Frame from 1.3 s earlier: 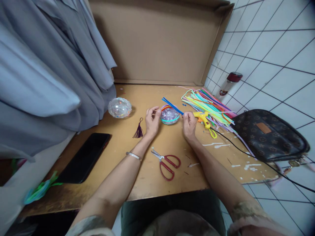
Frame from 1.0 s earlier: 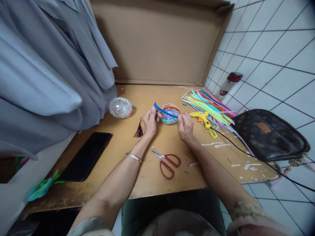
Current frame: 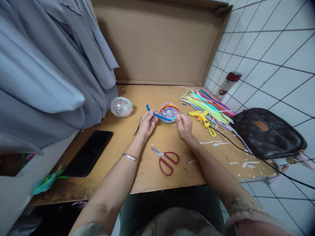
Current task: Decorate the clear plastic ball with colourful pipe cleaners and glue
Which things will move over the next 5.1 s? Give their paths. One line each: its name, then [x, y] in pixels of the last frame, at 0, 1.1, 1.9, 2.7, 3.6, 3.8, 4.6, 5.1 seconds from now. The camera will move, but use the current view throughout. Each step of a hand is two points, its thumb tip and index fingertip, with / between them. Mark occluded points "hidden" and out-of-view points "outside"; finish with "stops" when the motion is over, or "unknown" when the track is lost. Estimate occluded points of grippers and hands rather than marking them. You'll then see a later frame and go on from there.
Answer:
blue pipe cleaner: [160, 117] [165, 132] [163, 132] [164, 131] [176, 120] [177, 120] [175, 131] [174, 132]
left hand: [155, 108]/[154, 111] [170, 126]/[167, 127] [169, 125]/[169, 128] [170, 124]/[169, 127] [175, 129]/[172, 130] [175, 128]/[172, 130] [168, 119]/[169, 120] [168, 121]/[169, 121]
right hand: [177, 116]/[178, 123] [168, 118]/[169, 124] [167, 118]/[170, 122] [168, 118]/[170, 121] [184, 107]/[186, 114] [184, 107]/[185, 113] [167, 120]/[168, 125] [167, 122]/[167, 128]

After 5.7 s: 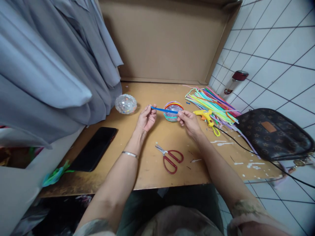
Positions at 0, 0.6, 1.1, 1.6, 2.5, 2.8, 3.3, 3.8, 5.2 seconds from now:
blue pipe cleaner: [165, 111] [168, 123] [170, 124] [168, 128] [162, 117] [162, 116] [162, 117] [162, 117] [156, 115]
clear plastic ball decorated with pipe cleaners: [174, 111] [174, 111] [174, 111] [174, 111] [173, 104] [173, 104] [173, 103] stops
red-handled scissors: [169, 157] [169, 157] [169, 157] [169, 157] [169, 157] [169, 157] [169, 157] [169, 157] [172, 143]
left hand: [153, 105]/[151, 107] [171, 118]/[173, 121] [173, 124]/[175, 124] [170, 126]/[171, 127] [164, 112]/[165, 110] [164, 112]/[165, 110] [164, 112]/[165, 111] [164, 113]/[165, 110] [160, 107]/[160, 110]
right hand: [177, 113]/[178, 116] [179, 111]/[181, 115] [177, 113]/[178, 117] [172, 118]/[181, 98] [166, 112]/[176, 95] [167, 112]/[177, 93] [168, 111]/[177, 93] [169, 110]/[177, 92] [172, 149]/[169, 146]

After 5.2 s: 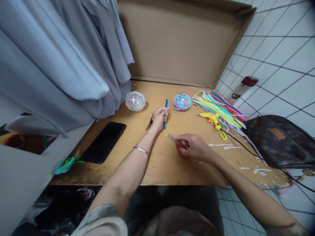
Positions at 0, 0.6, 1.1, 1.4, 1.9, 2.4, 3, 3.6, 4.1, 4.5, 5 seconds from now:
blue pipe cleaner: [165, 114] [168, 110] [172, 111] [171, 111] [172, 110] [176, 113] [180, 115] [182, 115] [183, 116] [173, 112] [164, 114]
red-handled scissors: [179, 142] [180, 118] [183, 119] [182, 119] [183, 119] [186, 117] [188, 117] [189, 117] [189, 117] [192, 119] [176, 139]
left hand: [169, 107]/[168, 109] [171, 109]/[171, 106] [175, 111]/[175, 110] [175, 110]/[174, 109] [175, 111]/[174, 110] [181, 113]/[180, 113] [184, 116]/[183, 115] [184, 116]/[182, 117] [185, 117]/[184, 117] [176, 109]/[173, 112] [162, 107]/[160, 107]
right hand: [179, 149]/[176, 145] [182, 112]/[174, 116] [186, 111]/[175, 119] [185, 111]/[174, 118] [186, 111]/[174, 118] [191, 108]/[180, 117] [193, 107]/[183, 118] [195, 107]/[183, 115] [194, 108]/[185, 118] [183, 114]/[186, 112] [174, 140]/[171, 138]

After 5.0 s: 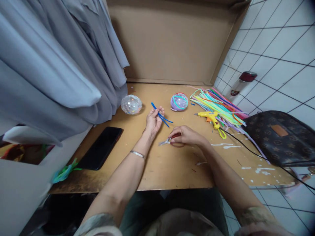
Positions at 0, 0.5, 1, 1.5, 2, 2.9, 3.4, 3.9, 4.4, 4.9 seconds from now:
blue pipe cleaner: [160, 115] [170, 117] [168, 118] [179, 109] [169, 116] [174, 115] [173, 117] [175, 116] [174, 117] [178, 115]
blue pipe cleaner: [162, 117] [171, 119] [169, 119] [176, 111] [170, 117] [174, 116] [173, 118] [175, 117] [174, 117] [177, 115]
left hand: [159, 109]/[156, 108] [170, 112]/[166, 112] [166, 109]/[162, 113] [164, 108]/[161, 112] [168, 109]/[168, 114] [160, 105]/[162, 111] [173, 112]/[171, 115] [172, 111]/[171, 113] [169, 110]/[169, 113] [166, 109]/[166, 111]
right hand: [172, 141]/[168, 140] [175, 120]/[175, 114] [176, 123]/[174, 127] [183, 116]/[181, 120] [176, 122]/[176, 127] [179, 121]/[177, 124] [178, 123]/[178, 127] [179, 121]/[178, 124] [179, 121]/[179, 124] [182, 121]/[180, 122]

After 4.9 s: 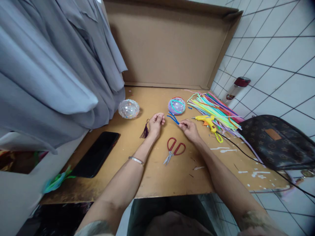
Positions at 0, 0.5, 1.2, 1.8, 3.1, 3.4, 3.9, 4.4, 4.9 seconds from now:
blue pipe cleaner: [175, 120] [175, 127] [195, 113] [188, 112] [175, 116] stops
blue pipe cleaner: [174, 121] [180, 138] stops
clear plastic ball decorated with pipe cleaners: [177, 106] [177, 106] [178, 107] [174, 115] [175, 120] stops
left hand: [164, 114]/[163, 117] [169, 102]/[165, 101] [185, 103]/[175, 99] [176, 114]/[167, 105] [171, 118]/[171, 117] [170, 118]/[171, 120] [168, 117]/[168, 120] stops
right hand: [180, 126]/[177, 127] [180, 130]/[179, 131] [197, 119]/[197, 118] [193, 117]/[192, 116] [182, 117]/[179, 118] [182, 116]/[180, 118] [184, 117]/[183, 120] stops

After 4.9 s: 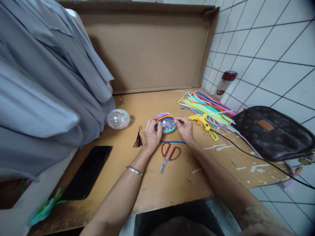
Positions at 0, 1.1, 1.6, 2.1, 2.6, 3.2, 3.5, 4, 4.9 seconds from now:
blue pipe cleaner: [166, 119] [165, 119] [165, 119] [164, 118] [165, 116] [164, 117] [164, 117] [164, 117] [158, 119]
left hand: [159, 123]/[160, 126] [156, 121]/[157, 123] [156, 121]/[155, 121] stops
right hand: [175, 120]/[172, 121] [175, 120]/[174, 122] [175, 120]/[174, 121] [174, 121]/[173, 121] [175, 121]/[175, 121] [175, 121]/[175, 121] [175, 121]/[174, 121] [174, 122]/[173, 122] [167, 126]/[165, 127]

